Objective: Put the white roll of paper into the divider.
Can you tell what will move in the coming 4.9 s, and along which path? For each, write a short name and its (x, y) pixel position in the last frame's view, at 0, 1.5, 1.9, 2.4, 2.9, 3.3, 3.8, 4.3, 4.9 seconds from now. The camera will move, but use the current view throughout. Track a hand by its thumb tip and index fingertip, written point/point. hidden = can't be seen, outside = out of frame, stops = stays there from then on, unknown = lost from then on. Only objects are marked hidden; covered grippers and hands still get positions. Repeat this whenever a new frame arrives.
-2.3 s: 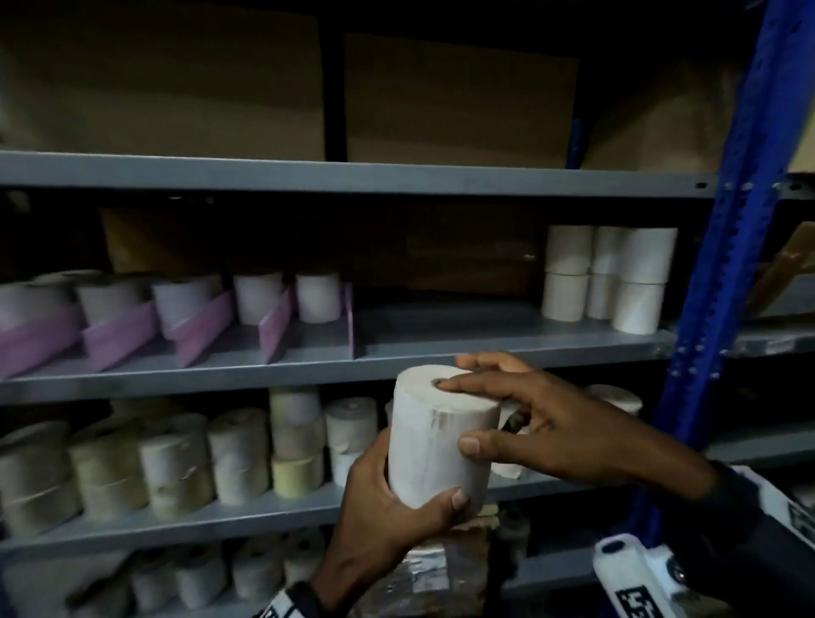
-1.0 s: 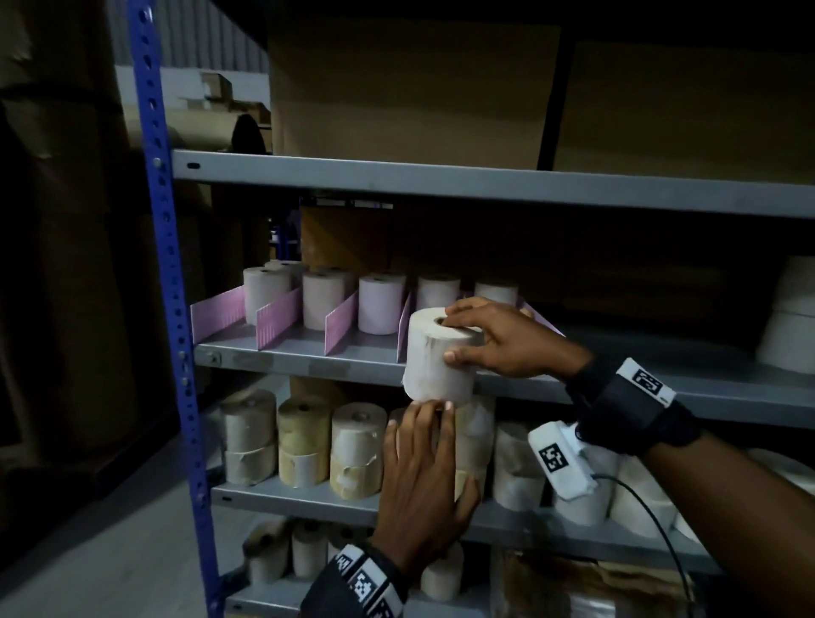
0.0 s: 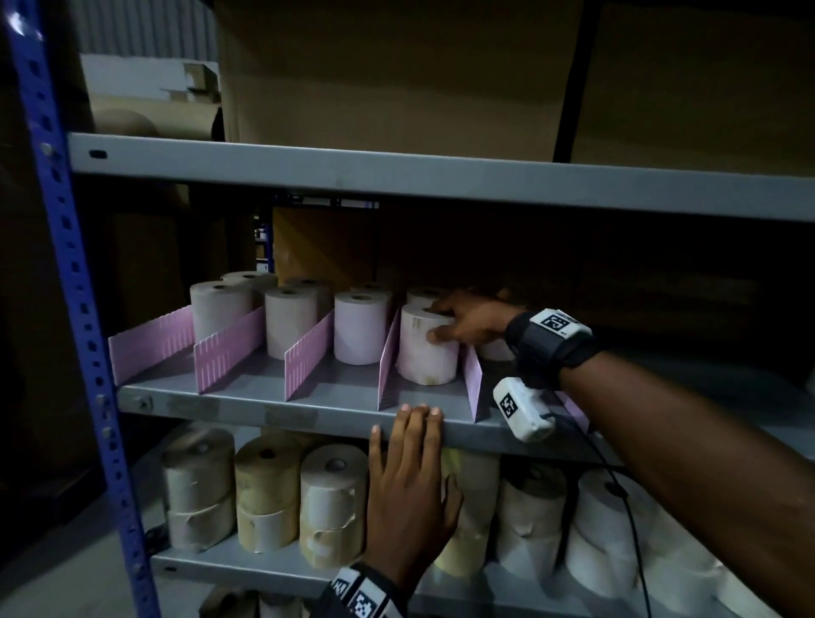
left hand: (454, 486)/(435, 420) outside/(528, 539) outside outside outside outside outside outside outside
right hand: (428, 337)/(429, 314) (673, 538)/(661, 495) outside outside outside outside outside outside outside

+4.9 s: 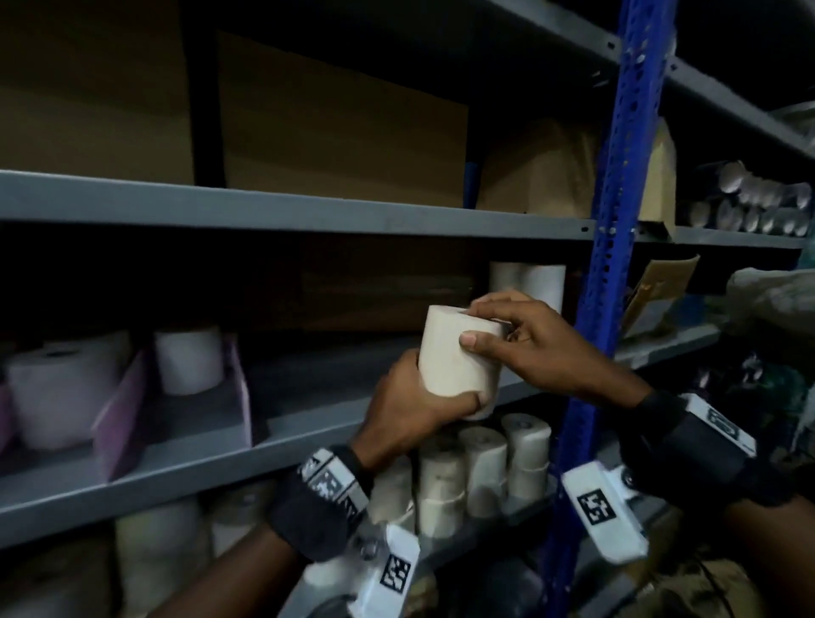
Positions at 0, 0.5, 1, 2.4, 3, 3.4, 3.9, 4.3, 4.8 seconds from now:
cream-white paper roll: (460, 357) (290, 504) (130, 499) (194, 376) stops
left hand: (484, 400)/(452, 361) (326, 580)/(275, 480) (127, 596)/(70, 504) (227, 528)/(196, 471) (217, 537)/(191, 459) (310, 561)/(304, 494) (480, 408)/(466, 371) (527, 334)/(505, 315) (537, 304)/(512, 294)
right hand: (466, 340)/(458, 318) (285, 522)/(278, 435) (94, 519)/(124, 443) (184, 368)/(191, 341) (207, 357)/(221, 329) (382, 449)/(395, 432) (545, 394)/(549, 383) (558, 323)/(566, 313) (540, 276)/(557, 269)

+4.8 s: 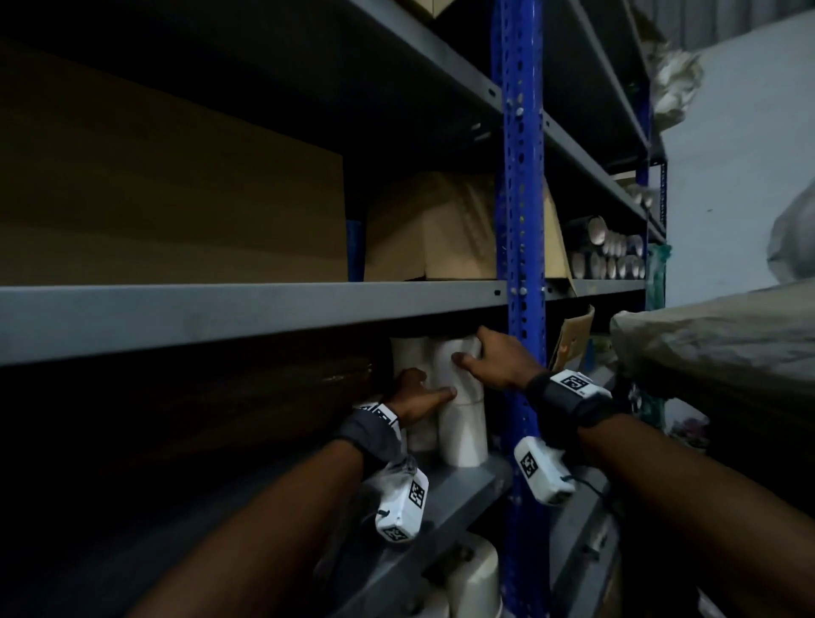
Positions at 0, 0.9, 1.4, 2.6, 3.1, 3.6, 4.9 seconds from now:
white paper roll: (457, 370) (481, 402) outside hidden hidden hidden hidden
left hand: (455, 390)/(421, 377) (502, 446)/(494, 407) outside/(429, 594) unknown
right hand: (454, 356)/(471, 342) (489, 389)/(480, 356) outside/(439, 527) unknown

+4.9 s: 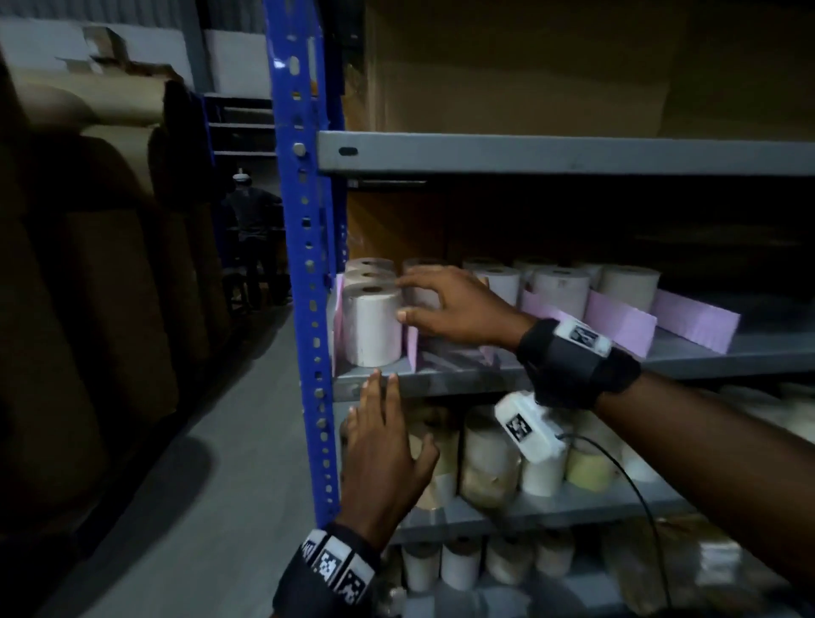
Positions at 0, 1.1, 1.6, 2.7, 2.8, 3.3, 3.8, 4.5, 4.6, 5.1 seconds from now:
cream-white paper roll: outside outside outside outside outside outside outside outside (808, 426) (582, 407)
left hand: (432, 436)/(392, 375) outside outside outside outside outside outside outside/(809, 408) outside/(776, 412) (630, 447)/(542, 397)
right hand: (400, 313)/(395, 284) outside outside outside outside outside outside outside outside (617, 405)/(576, 356)

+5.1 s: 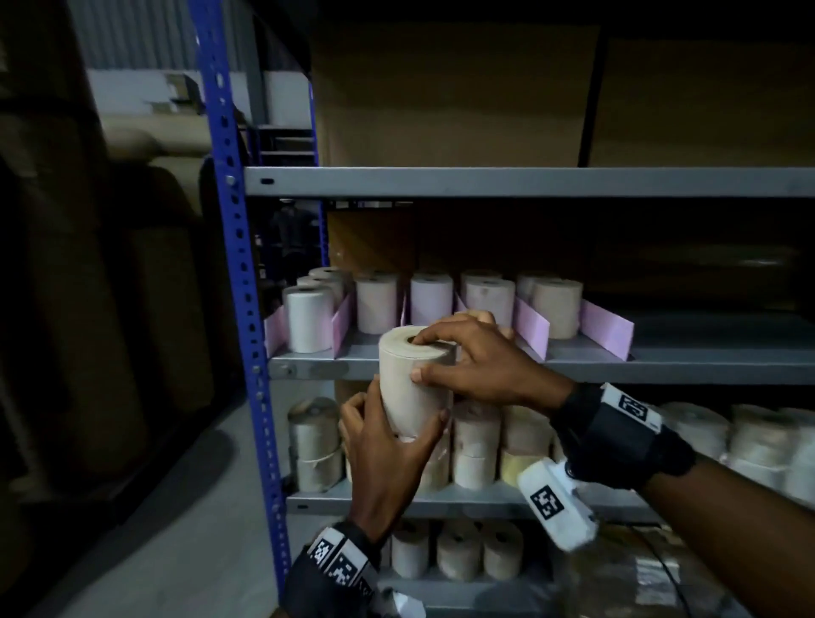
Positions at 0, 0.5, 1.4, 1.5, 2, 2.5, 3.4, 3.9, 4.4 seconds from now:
cream-white paper roll: (415, 381) (359, 338) (369, 319) stops
left hand: (445, 415)/(393, 374) (393, 443)/(377, 380) (400, 436)/(379, 382) (399, 436)/(380, 381) (422, 423)/(398, 368) (620, 451)/(603, 397) outside outside outside
right hand: (414, 374)/(410, 339) (349, 329)/(358, 309) (361, 305)/(371, 288) (361, 306)/(370, 289) (421, 308)/(426, 281) (696, 404)/(695, 386) outside outside outside

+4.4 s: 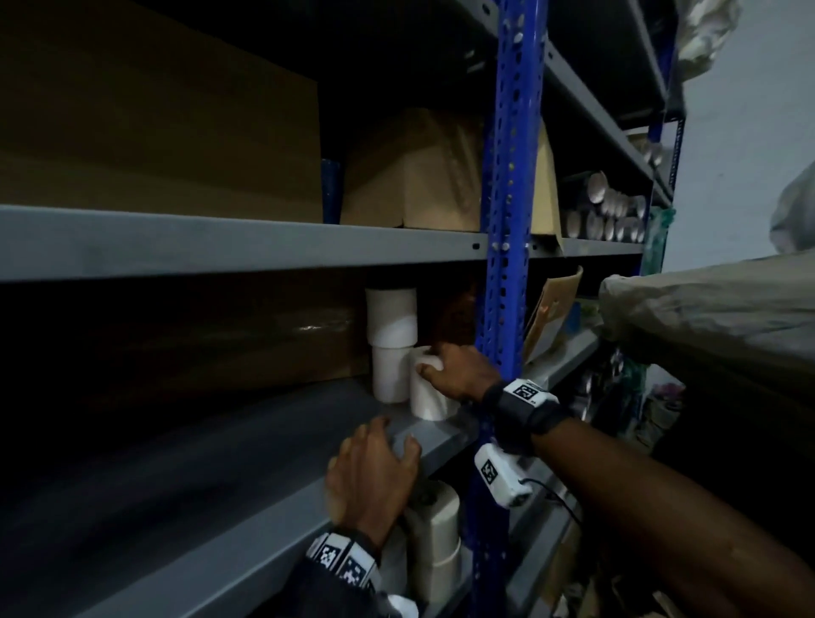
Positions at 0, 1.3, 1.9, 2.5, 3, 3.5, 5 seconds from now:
white paper roll: (432, 386) outside hidden hidden hidden hidden hidden

